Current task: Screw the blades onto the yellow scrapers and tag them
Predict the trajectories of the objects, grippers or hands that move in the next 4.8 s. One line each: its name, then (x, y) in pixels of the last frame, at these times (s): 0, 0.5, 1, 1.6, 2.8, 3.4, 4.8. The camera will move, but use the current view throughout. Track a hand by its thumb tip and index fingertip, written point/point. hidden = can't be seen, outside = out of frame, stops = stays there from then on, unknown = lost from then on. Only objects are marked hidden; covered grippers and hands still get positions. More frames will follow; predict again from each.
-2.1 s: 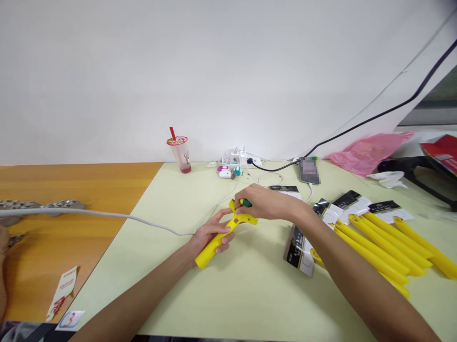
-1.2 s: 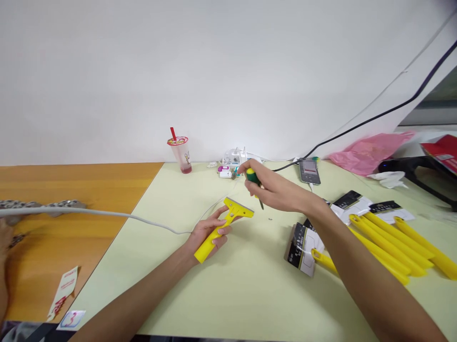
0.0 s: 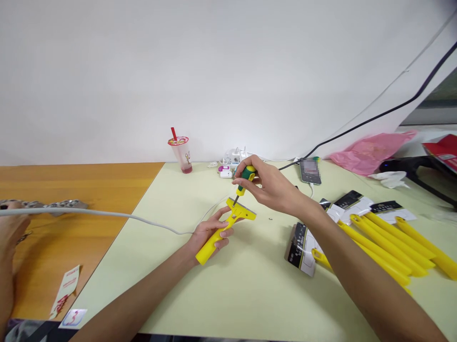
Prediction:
green and yellow screwdriver: (243, 181) (240, 186) (236, 188) (239, 188) (242, 190) (240, 188) (237, 187)
right hand: (235, 179)/(239, 176) (230, 189)/(232, 185) (241, 193)/(223, 183) (237, 190)/(235, 190) (248, 198)/(235, 192) (234, 192)/(233, 188) (237, 194)/(228, 187)

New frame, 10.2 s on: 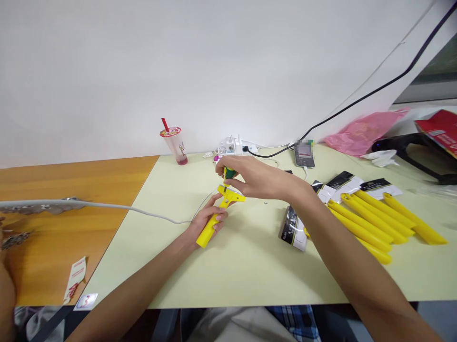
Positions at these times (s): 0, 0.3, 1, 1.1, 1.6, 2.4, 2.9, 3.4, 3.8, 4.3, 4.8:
right hand: (228, 181)/(220, 178) (228, 180)/(221, 180) (220, 181)/(220, 175) (220, 179)/(221, 174) (227, 179)/(218, 174) (220, 182)/(227, 170) (231, 179)/(216, 170) (227, 179)/(221, 178) stops

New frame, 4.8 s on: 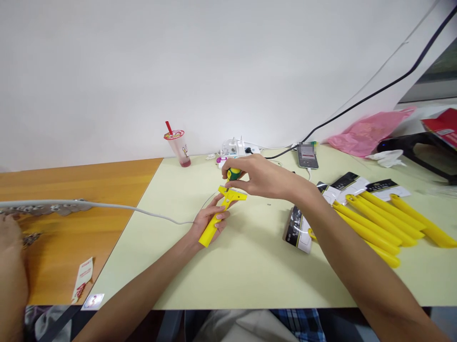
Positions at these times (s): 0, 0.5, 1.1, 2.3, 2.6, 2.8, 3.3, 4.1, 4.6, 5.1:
green and yellow screwdriver: (233, 176) (264, 157) (270, 175) (263, 165) (253, 164) (249, 165) (246, 169) (245, 171) stops
small metal screw: (269, 204) (269, 204) (269, 204) (258, 191) (245, 189) (240, 190) (238, 194) (240, 193) (240, 194) hidden
right hand: (227, 184)/(226, 180) (252, 161)/(255, 150) (264, 180)/(264, 171) (254, 173)/(257, 165) (247, 169)/(249, 162) (242, 170)/(244, 163) (240, 175)/(239, 169) (239, 178)/(238, 171) (237, 180)/(238, 174) (234, 179)/(237, 172)

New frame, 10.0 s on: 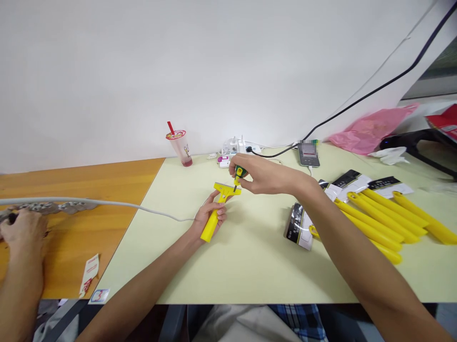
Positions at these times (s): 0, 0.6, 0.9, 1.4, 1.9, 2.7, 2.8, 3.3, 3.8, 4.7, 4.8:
green and yellow screwdriver: (239, 175) (239, 176) (240, 175) (239, 175) (241, 175) (245, 178) (246, 178) (246, 175) (245, 190) (259, 200) (260, 201)
right hand: (241, 181)/(234, 178) (242, 182)/(234, 179) (238, 179)/(234, 177) (241, 180)/(232, 177) (235, 180)/(237, 179) (238, 179)/(240, 175) (242, 182)/(238, 174) (239, 181)/(245, 178) (242, 194)/(241, 189) (251, 201)/(254, 198) (252, 200)/(255, 196)

